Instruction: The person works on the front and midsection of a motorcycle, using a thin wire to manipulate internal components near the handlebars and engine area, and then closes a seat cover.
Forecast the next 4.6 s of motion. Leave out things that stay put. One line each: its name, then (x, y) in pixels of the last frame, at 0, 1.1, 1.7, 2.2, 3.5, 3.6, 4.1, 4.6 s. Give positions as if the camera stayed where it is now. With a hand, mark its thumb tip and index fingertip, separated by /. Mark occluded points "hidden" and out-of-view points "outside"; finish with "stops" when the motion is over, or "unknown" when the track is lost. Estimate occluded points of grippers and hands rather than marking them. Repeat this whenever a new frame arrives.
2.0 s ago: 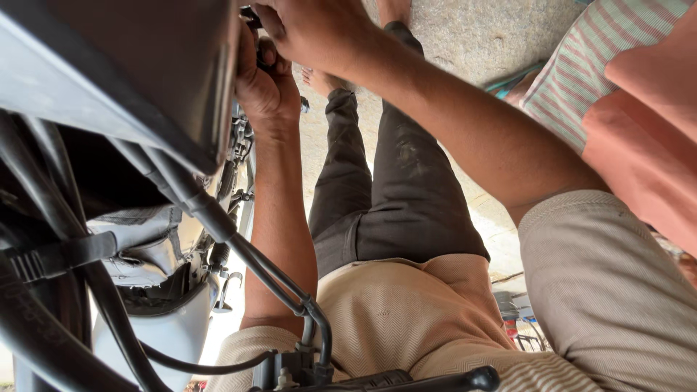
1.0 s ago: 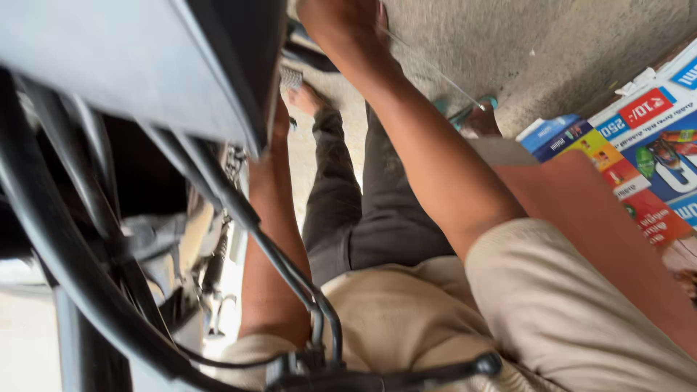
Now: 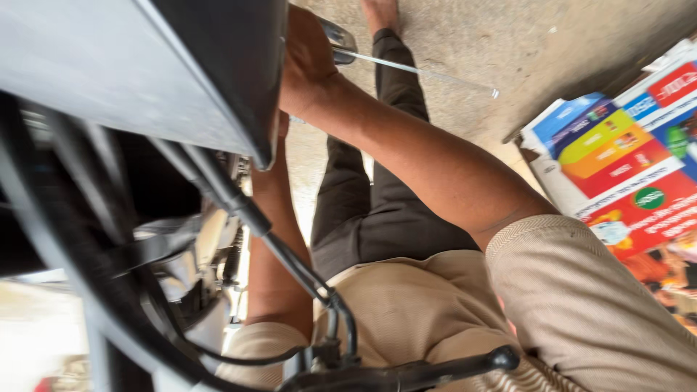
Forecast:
thin metal wire: (405, 69) (399, 75) (376, 104) (392, 88) (383, 70) (378, 68) hidden hidden
left hand: (244, 60)/(256, 64) (244, 58)/(249, 57) (244, 62)/(255, 53) (251, 62)/(257, 46) (264, 55)/(246, 37) (264, 56)/(246, 41) (259, 54)/(253, 55) (248, 55)/(255, 63)
right hand: (228, 48)/(244, 53) (253, 24)/(249, 34) (234, 21)/(241, 32) (210, 21)/(232, 29) (267, 22)/(263, 10) (257, 16)/outside (232, 7)/(239, 17) outside/(234, 11)

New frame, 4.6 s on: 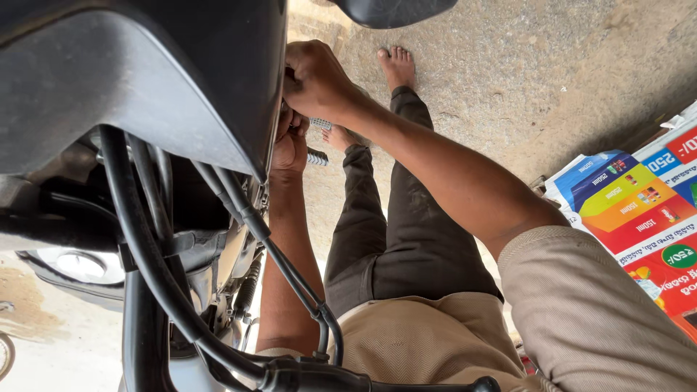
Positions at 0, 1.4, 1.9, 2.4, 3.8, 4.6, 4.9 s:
thin metal wire: hidden hidden hidden (385, 86) (333, 24) (337, 29) (339, 31)
left hand: (276, 103)/(281, 110) (274, 125)/(278, 111) (275, 95)/(278, 99) (350, 153)/(362, 151) (262, 93)/(267, 99) stops
right hand: (267, 60)/(267, 70) (267, 57)/(275, 45) (260, 47)/(269, 32) (293, 65)/(292, 48) (286, 56)/(284, 67) (278, 63)/(271, 59) (270, 60)/(268, 62)

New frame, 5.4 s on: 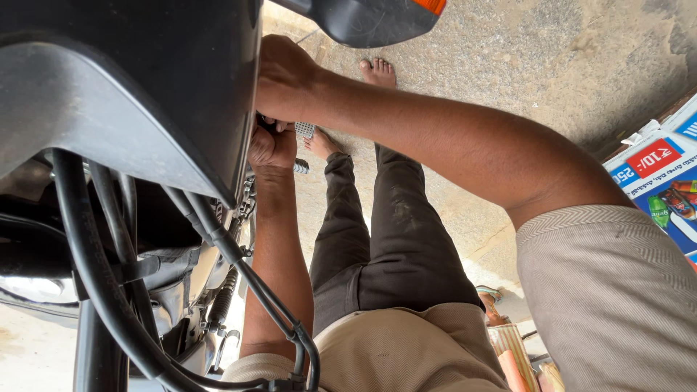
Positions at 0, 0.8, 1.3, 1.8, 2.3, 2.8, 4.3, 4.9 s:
thin metal wire: (305, 37) hidden hidden (377, 105) (392, 111) (401, 114) hidden hidden
left hand: (245, 102)/(249, 107) (240, 103)/(247, 94) (242, 109)/(251, 112) (261, 110)/(260, 124) (246, 118)/(253, 121) (237, 115)/(248, 135) (251, 127)/(258, 132) (257, 161)/(266, 164)
right hand: (248, 80)/(241, 85) (245, 103)/(238, 102) (248, 104)/(244, 105) (296, 74)/(293, 65) (308, 78)/(309, 78) (309, 67)/(311, 66) (264, 98)/(271, 104) (265, 123)/(268, 113)

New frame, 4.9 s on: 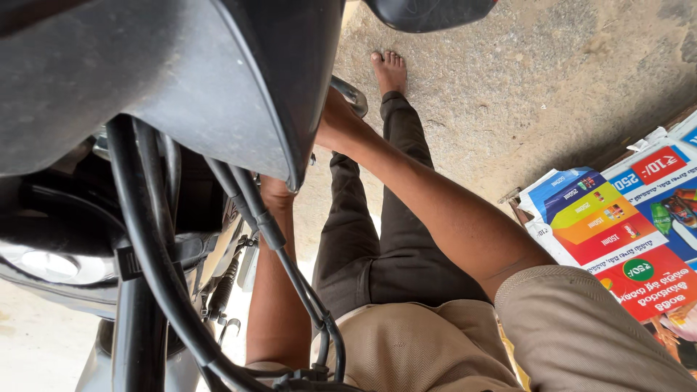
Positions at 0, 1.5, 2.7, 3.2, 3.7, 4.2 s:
left hand: (273, 149)/(281, 152) (282, 127)/(288, 123) (348, 222)/(350, 218) (340, 231)/(344, 229) (319, 239)/(322, 231) (292, 241)/(292, 237)
right hand: (284, 111)/(288, 101) (304, 66)/(313, 70) (285, 83)/(288, 76) (276, 69)/(270, 73) (270, 75)/(253, 59) (447, 73)/(445, 62)

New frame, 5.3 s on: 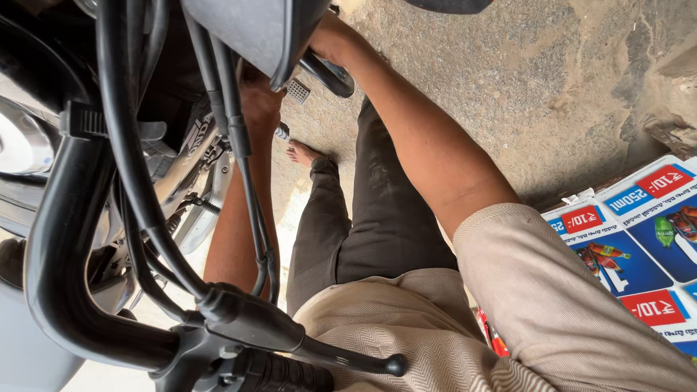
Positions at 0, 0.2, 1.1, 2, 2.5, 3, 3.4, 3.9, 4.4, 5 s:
thin metal wire: hidden hidden hidden hidden (284, 317) (298, 269) (195, 282) (178, 272) (160, 258) (166, 286)
left hand: (260, 58)/(267, 62) (299, 70)/(306, 71) (276, 71)/(274, 62) (233, 244)/(236, 236) (152, 242)/(128, 234) (145, 242)/(142, 236) (136, 243)/(144, 242) (148, 225)/(138, 214) (130, 237)/(116, 225) (131, 243)/(129, 236)
right hand: (283, 33)/(285, 41) (296, 39)/(301, 28) (408, 45)/(414, 57) (386, 248)/(379, 246) (215, 271)/(213, 267) (291, 266)/(292, 259) (153, 254)/(150, 248) (131, 239)/(132, 235) (140, 234)/(141, 232) (132, 240)/(131, 241)

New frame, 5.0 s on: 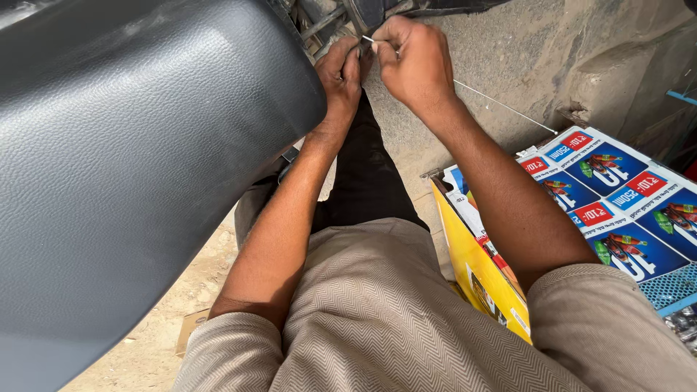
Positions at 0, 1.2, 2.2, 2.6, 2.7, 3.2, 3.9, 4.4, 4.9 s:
thin metal wire: (485, 96) (480, 48) (472, 82) (477, 77) (350, 40) (477, 93) (482, 77) (451, 86) (456, 90)
left hand: (358, 52)/(357, 40) (355, 49)/(347, 36) (355, 50)/(338, 30) (355, 47)/(342, 27) (355, 45)/(342, 25) (357, 50)/(340, 27) (355, 47)/(336, 26) stops
right hand: (376, 42)/(376, 42) (371, 41)/(368, 40) (370, 44)/(365, 40) (365, 40)/(361, 41) (353, 39)/(351, 44) (373, 48)/(371, 48) (364, 43)/(366, 40) (360, 39)/(357, 44) (355, 46)/(358, 49)

